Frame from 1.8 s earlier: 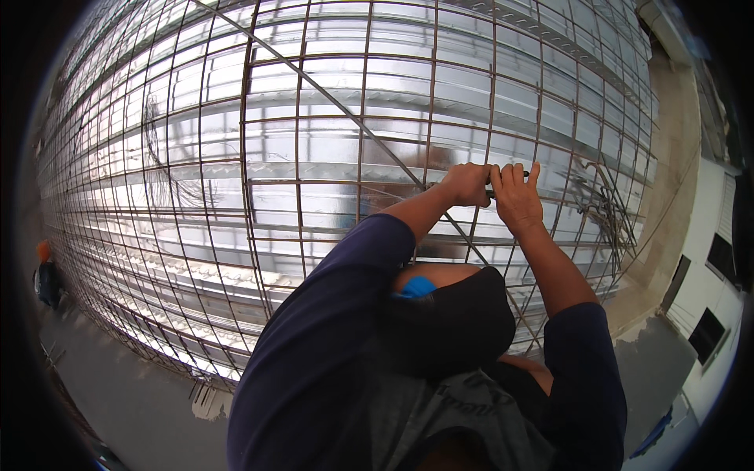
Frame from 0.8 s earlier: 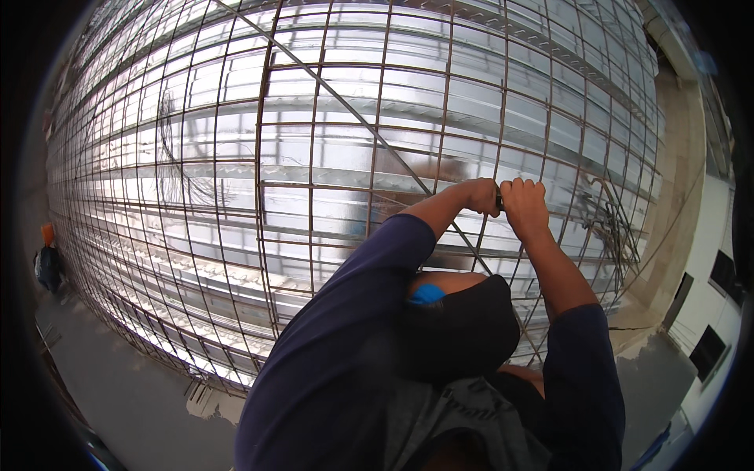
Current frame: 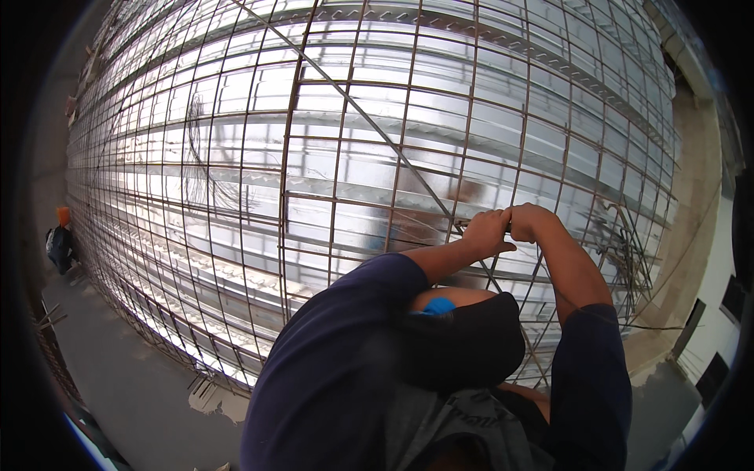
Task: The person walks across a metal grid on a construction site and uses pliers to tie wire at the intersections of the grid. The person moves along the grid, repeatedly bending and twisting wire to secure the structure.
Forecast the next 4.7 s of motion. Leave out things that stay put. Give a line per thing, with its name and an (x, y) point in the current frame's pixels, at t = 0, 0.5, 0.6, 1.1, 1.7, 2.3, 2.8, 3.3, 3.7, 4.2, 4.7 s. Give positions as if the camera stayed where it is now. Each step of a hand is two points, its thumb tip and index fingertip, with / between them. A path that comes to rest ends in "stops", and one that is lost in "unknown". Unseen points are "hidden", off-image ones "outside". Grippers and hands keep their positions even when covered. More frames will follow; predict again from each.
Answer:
black-handled pincer pliers: (500, 226) (503, 214) (506, 215) (501, 231) (505, 231) (526, 239) (637, 227) (604, 399) (607, 427) (606, 468) (650, 433)
left hand: (513, 238)/(510, 215) (505, 226)/(506, 209) (505, 229)/(506, 211) (506, 246)/(517, 221) (505, 255)/(521, 223) (502, 218)/(514, 186) (614, 48)/(598, 27) (655, 243)/(646, 221) outside unknown
right hand: (518, 236)/(519, 234) (525, 269)/(537, 264) (515, 252)/(516, 235) (524, 247)/(525, 243) (512, 251)/(530, 239) (539, 259)/(544, 268) (644, 243)/(636, 242) (601, 416)/(594, 417) outside outside unknown

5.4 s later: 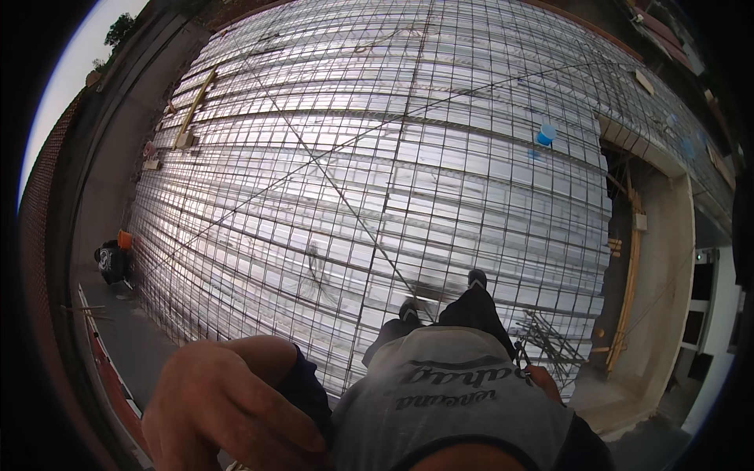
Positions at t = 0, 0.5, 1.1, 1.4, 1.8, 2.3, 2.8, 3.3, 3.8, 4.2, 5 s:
black-handled pincer pliers: (523, 358) (566, 254) (547, 239) (518, 212) (524, 202) (532, 168) (567, 233) (549, 200) (546, 202) (554, 222) (548, 223)
left hand: outside (440, 330)/(433, 322) (423, 328)/(422, 327) (391, 328)/(406, 329) (412, 254)/(420, 256) (445, 155)/(445, 164) (405, 102)/(413, 106) (400, 102)/(418, 92) (601, 94)/(624, 85) (643, 97)/(655, 90) (615, 146)/(625, 142)
right hand: (524, 373)/(522, 376) (571, 270)/(574, 273) (558, 250)/(556, 248) (534, 228)/(533, 231) (545, 221)/(538, 216) (538, 182)/(543, 184) (579, 252)/(576, 248) (560, 208)/(561, 215) (557, 219)/(562, 222) (562, 231)/(568, 237) (557, 240)/(562, 243)

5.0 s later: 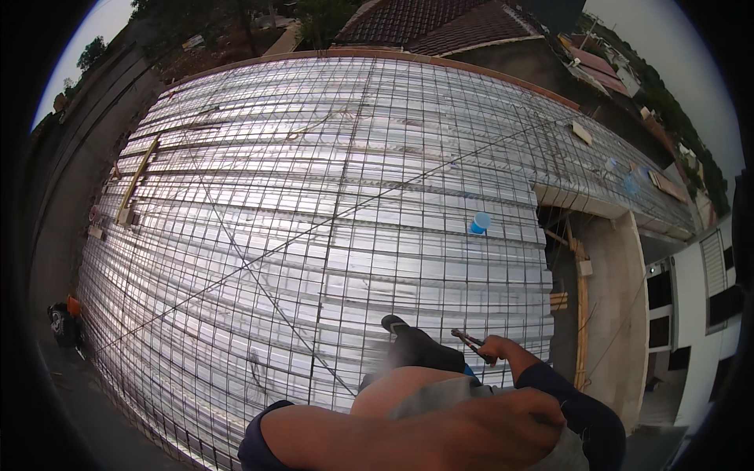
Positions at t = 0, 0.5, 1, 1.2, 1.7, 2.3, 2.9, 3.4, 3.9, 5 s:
black-handled pincer pliers: (471, 343) (477, 359) (472, 360) (474, 355) (476, 351) (296, 380) (298, 392) (301, 400) (371, 413) (457, 418)
piece of thin tie wire: hidden hidden hidden hidden hidden hidden (329, 350) (296, 337) hidden hidden
left hand: (486, 470)/(515, 435) (478, 440)/(497, 421) (407, 390)/(409, 382) (381, 370)/(380, 365) (327, 403)/(326, 402) (301, 372)/(309, 357) (300, 386)/(306, 377) (319, 396)/(306, 370) (386, 409)/(389, 415) (450, 409)/(453, 409)
right hand: (482, 358)/(488, 358) (482, 376)/(486, 378) (477, 371)/(481, 377) (479, 372)/(483, 376) (481, 361)/(489, 367) (348, 377)/(342, 376) (338, 355)/(335, 357) (328, 315)/(327, 319) (401, 288)/(402, 282) (387, 290)/(389, 286)

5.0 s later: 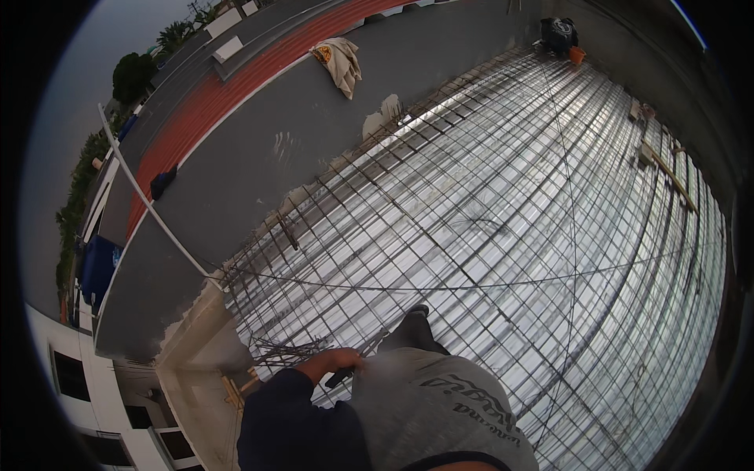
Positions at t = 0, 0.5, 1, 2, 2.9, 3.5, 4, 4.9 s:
black-handled pincer pliers: (353, 363) (346, 354) (351, 350) (371, 304) (401, 331) (441, 314) (439, 330) (443, 323)
piece of thin tie wire: hidden hidden hidden hidden hidden (473, 335) (458, 325) (457, 275)
left hand: (367, 368)/(363, 367) (357, 361)/(349, 364) (359, 355)/(356, 359) (368, 319)/(363, 319) (396, 342)/(389, 343) (441, 320)/(438, 314) (439, 335)/(433, 329) (460, 270)/(455, 272)
right hand: (494, 395)/(492, 398) (490, 439)/(491, 435) (497, 412)/(492, 415) (453, 378)/(453, 387) (495, 400)/(486, 412) (485, 336)/(485, 351) (469, 328)/(469, 338) (460, 278)/(460, 278)

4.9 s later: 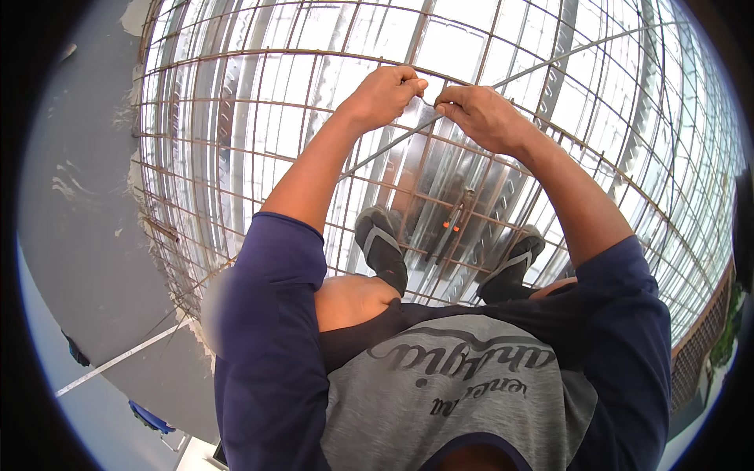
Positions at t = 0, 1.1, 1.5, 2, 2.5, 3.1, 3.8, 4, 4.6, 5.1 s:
piece of thin tie wire: (429, 101) (431, 137) (435, 136) (427, 136) (426, 130) (417, 124) (425, 134) (426, 133) (432, 130) (434, 125)
left hand: (428, 85)/(417, 93) (405, 132)/(397, 121) (415, 138)/(408, 125) (392, 158)/(393, 148) (381, 139)/(384, 134) (391, 121)/(387, 114) (411, 125)/(410, 125) (412, 126)/(411, 126) (421, 117)/(417, 121) (420, 117)/(417, 121)
right hand: (445, 108)/(442, 106) (460, 134)/(460, 132) (458, 124)/(456, 130) (455, 124)/(455, 128) (455, 129)/(451, 132) (436, 132)/(435, 132) (441, 139)/(439, 140) (441, 139)/(438, 139) (443, 136)/(441, 137) (446, 130)/(445, 131)

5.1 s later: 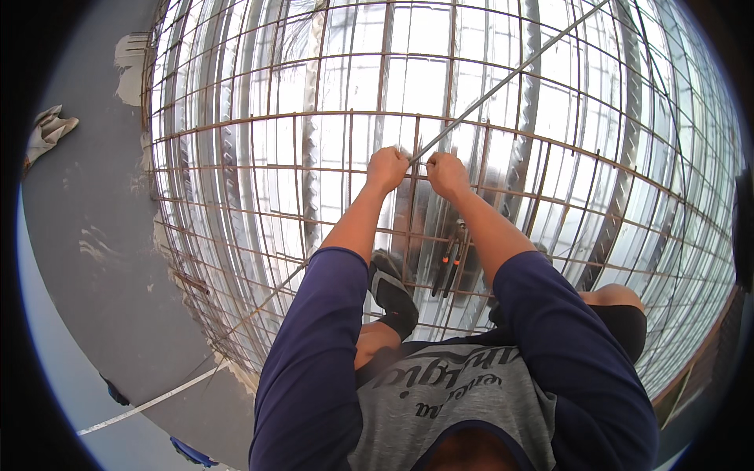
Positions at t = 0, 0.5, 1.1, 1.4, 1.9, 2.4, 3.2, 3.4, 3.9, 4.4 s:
piece of thin tie wire: (417, 162) (416, 166) (422, 171) (422, 166) (428, 166) (422, 168) (428, 153) (433, 165) (422, 152) (412, 159)
left hand: (401, 157)/(400, 162) (400, 160)/(401, 162) (411, 165)/(405, 163) (409, 164)/(410, 161) (416, 156)/(415, 159) (416, 168)/(423, 158) (422, 163)/(422, 157) (425, 163)/(427, 158) (417, 155)/(421, 150) (402, 153)/(403, 148)
right hand: (430, 165)/(431, 165) (428, 171)/(426, 172) (431, 178)/(429, 172) (436, 174)/(434, 170) (435, 172)/(436, 173) (426, 179)/(429, 178) (436, 147)/(444, 146) (434, 174)/(442, 172) (454, 224)/(475, 222) (461, 230)/(476, 223)

